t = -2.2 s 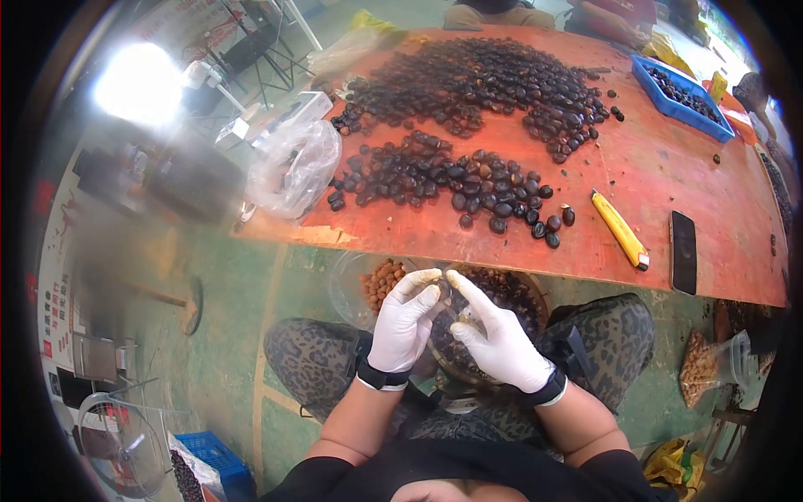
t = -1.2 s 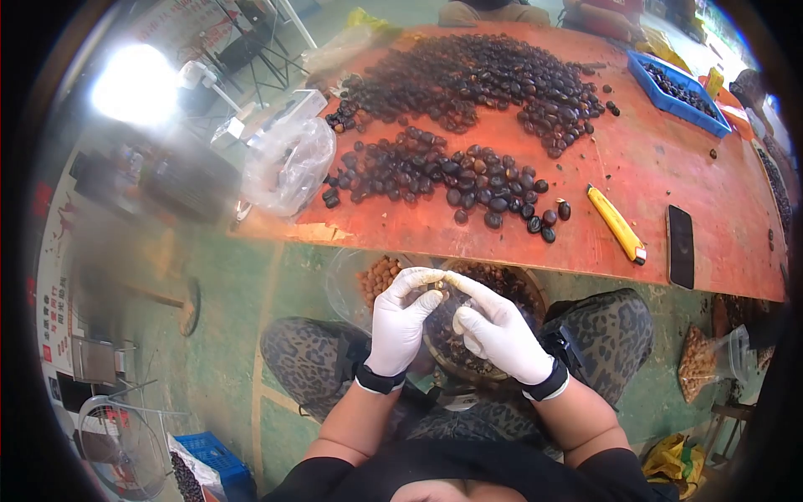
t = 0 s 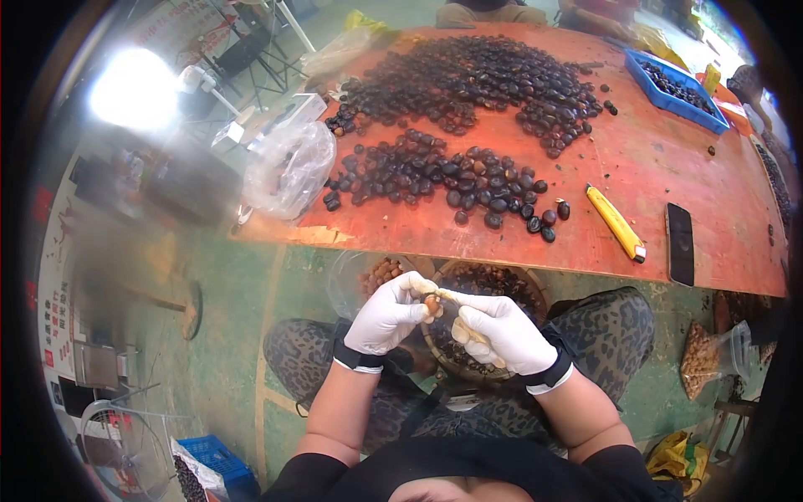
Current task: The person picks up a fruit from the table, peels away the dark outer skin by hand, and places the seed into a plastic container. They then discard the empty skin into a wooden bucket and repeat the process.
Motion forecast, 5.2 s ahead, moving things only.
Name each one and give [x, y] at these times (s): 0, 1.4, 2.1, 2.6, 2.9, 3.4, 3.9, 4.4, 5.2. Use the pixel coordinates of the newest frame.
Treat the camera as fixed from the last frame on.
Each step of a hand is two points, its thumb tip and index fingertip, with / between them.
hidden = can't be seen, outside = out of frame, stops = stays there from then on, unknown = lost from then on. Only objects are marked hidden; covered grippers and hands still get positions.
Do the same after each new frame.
dark-skinned fruit with orange seed: [432, 304] [426, 295] [432, 294] [434, 300] [438, 289] [428, 283] [427, 287] [431, 292] hidden
left hand: [427, 308]/[431, 290] [431, 305]/[429, 278] [441, 306]/[432, 282] [437, 307]/[434, 285] [432, 296]/[433, 276] [426, 294]/[419, 275] [428, 298]/[424, 281] [427, 300]/[429, 279] [354, 218]/[337, 195]
right hand: [464, 313]/[441, 294] [452, 320]/[445, 284] [453, 313]/[445, 277] [461, 307]/[448, 282] [457, 313]/[455, 275] [449, 325]/[445, 279] [452, 319]/[442, 279] [453, 315]/[445, 289] [463, 315]/[460, 286]

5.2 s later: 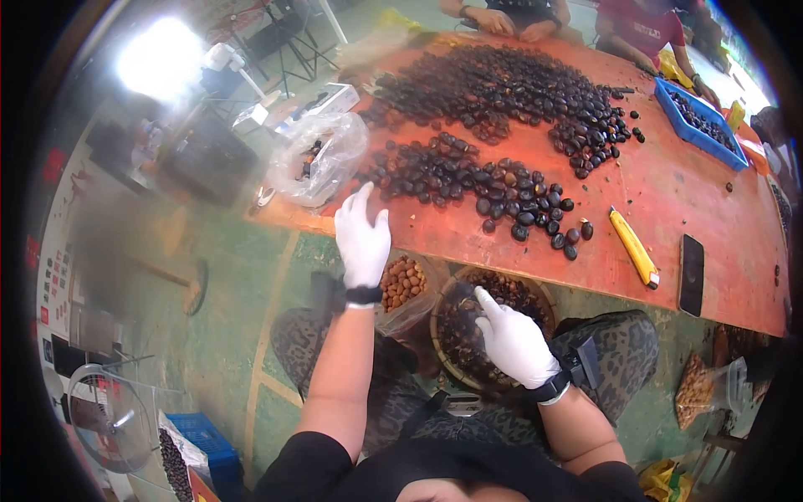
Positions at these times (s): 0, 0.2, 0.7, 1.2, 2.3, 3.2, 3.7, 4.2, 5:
dark-skinned fruit with orange seed: hidden [385, 192] [431, 265] [463, 290] stops
small yellow peeling knife: hidden hidden hidden [488, 306] [484, 308] hidden hidden hidden [472, 308]
left hand: [384, 213]/[369, 189] [393, 204]/[378, 182] [437, 279]/[427, 253] [469, 304]/[460, 270] [470, 304]/[463, 275] [475, 303]/[465, 278] [466, 304]/[459, 278] [472, 303]/[466, 281] [452, 293]/[465, 273]
right hand: [482, 322]/[482, 292] [487, 325]/[492, 296] [505, 332]/[506, 314] [483, 320]/[489, 280] [478, 322]/[478, 277] [476, 322]/[475, 280] [476, 324]/[475, 281] [480, 315]/[478, 277] [474, 321]/[481, 274]

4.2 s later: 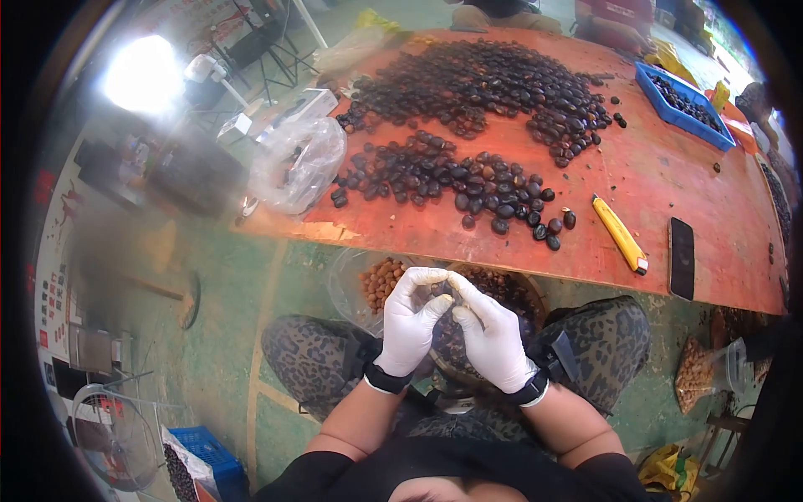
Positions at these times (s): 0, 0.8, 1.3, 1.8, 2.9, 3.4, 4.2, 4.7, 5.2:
dark-skinned fruit with orange seed: [442, 289] [443, 288] [440, 297] [445, 286] [425, 300] [435, 296] [436, 301] [447, 302] [444, 302]
small yellow peeling knife: hidden [452, 305] [454, 307] hidden hidden hidden hidden hidden [468, 332]
left hand: [452, 301]/[444, 279] [432, 291]/[444, 270] [433, 297]/[450, 285] [440, 298]/[443, 274] [423, 308]/[421, 293] [438, 301]/[431, 288] [438, 309]/[436, 291] [449, 315]/[447, 285] [441, 305]/[455, 293]
right hand: [461, 312]/[455, 274] [456, 318]/[459, 271] [457, 321]/[448, 279] [457, 307]/[451, 279] [442, 316]/[430, 294] [444, 317]/[441, 287] [447, 323]/[442, 294] [458, 322]/[448, 303] [470, 313]/[457, 301]

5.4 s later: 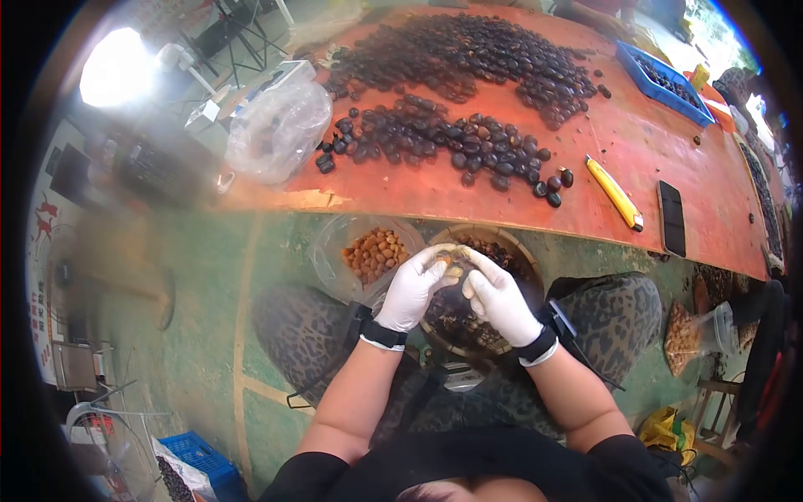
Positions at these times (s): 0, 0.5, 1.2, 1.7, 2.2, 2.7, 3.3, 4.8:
dark-skinned fruit with orange seed: [447, 261] [449, 262] [437, 264] [429, 259] [443, 265] [439, 261] [438, 260] hidden
left hand: [444, 261]/[454, 248] [453, 267]/[458, 253] [435, 265]/[445, 254] [431, 266]/[429, 248] [447, 275]/[441, 256] [443, 272]/[437, 257] [440, 271]/[436, 255] [367, 166]/[353, 157]
right hand: [472, 277]/[466, 248] [465, 285]/[457, 250] [464, 267]/[455, 258] [457, 284]/[463, 246] [462, 276]/[465, 249] [454, 282]/[454, 248] [451, 273]/[447, 254] [476, 268]/[490, 248]

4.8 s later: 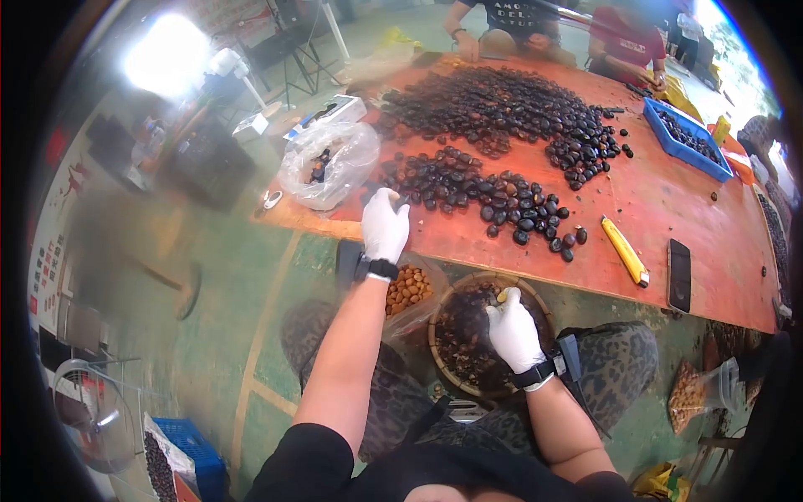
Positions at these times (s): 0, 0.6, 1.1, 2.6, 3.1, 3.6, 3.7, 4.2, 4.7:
dark-skinned fruit with orange seed: [399, 203] [463, 294] [460, 297] [459, 296] [457, 299] [463, 302] [461, 304] [453, 292] [453, 295]
left hand: [406, 208]/[394, 198] [453, 294]/[464, 283] [465, 306]/[461, 284] [462, 304]/[462, 283] [466, 307]/[464, 291] [459, 301]/[464, 285] [457, 301]/[463, 285] [454, 299]/[454, 280] [463, 304]/[463, 286]
right hand: [491, 310]/[505, 294] [477, 321]/[478, 285] [474, 321]/[477, 286] [470, 319]/[480, 286] [470, 317]/[470, 288] [480, 308]/[474, 295] [491, 302]/[486, 288] [466, 325]/[476, 285] [466, 318]/[467, 283]

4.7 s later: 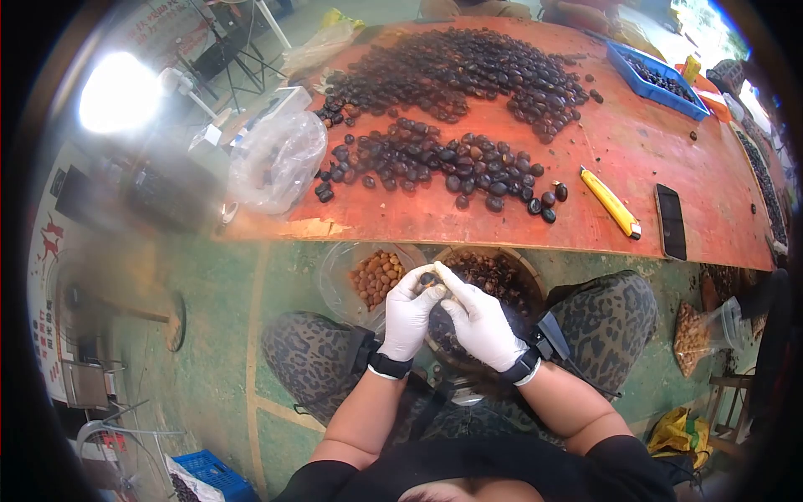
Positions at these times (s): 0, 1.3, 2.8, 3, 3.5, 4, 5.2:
dark-skinned fruit: [369, 182] [369, 182] [369, 182] [369, 182] [369, 182] [369, 182] [401, 222]
left hand: [442, 288]/[439, 268] [441, 290]/[441, 271] [438, 293]/[423, 276] [438, 293]/[422, 278] [437, 291]/[422, 277] [442, 293]/[428, 280] [407, 237]/[400, 209]
right hand: [447, 304]/[442, 266] [474, 296]/[474, 262] [450, 307]/[450, 269] [449, 306]/[446, 270] [449, 304]/[446, 267] [452, 302]/[450, 267] [474, 292]/[476, 272]

